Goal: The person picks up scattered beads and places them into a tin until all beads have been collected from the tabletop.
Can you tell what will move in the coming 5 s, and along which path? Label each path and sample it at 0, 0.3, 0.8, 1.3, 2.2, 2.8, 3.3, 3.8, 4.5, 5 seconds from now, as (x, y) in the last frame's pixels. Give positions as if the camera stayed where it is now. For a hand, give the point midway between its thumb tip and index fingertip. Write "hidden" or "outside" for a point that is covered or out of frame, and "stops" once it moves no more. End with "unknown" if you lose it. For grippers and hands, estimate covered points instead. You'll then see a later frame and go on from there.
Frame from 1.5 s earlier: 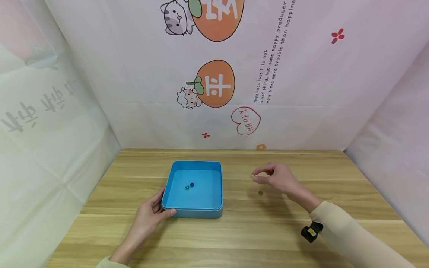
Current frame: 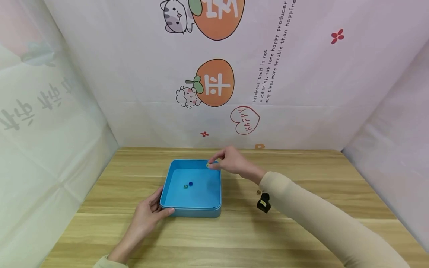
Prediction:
pale yellow glass bead: (208, 165) (202, 165) (196, 170) (195, 173) (194, 177) (196, 185) stops
right hand: (212, 166) (207, 166) (201, 170) (200, 173) (198, 176) (216, 170) (243, 176) (259, 182) (264, 184) (265, 183)

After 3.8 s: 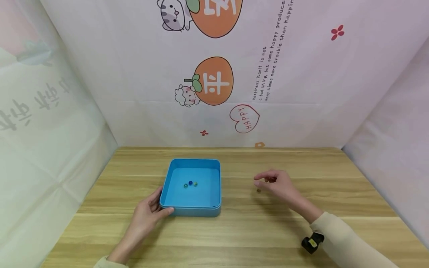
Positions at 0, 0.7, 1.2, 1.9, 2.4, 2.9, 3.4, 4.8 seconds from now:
right hand: (259, 181) (264, 183) (265, 182) (265, 186) (265, 188) stops

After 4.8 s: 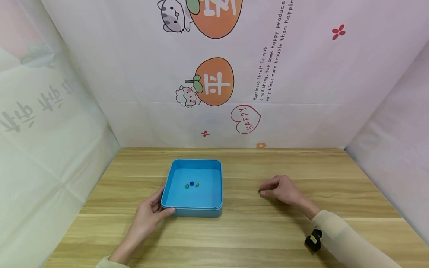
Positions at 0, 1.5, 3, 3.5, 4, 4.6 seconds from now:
brown glass bead: (259, 191) (260, 188) (244, 175) (229, 170) (213, 169) (201, 167)
right hand: (264, 192) (265, 188) (248, 176) (234, 172) (218, 170) (207, 169)

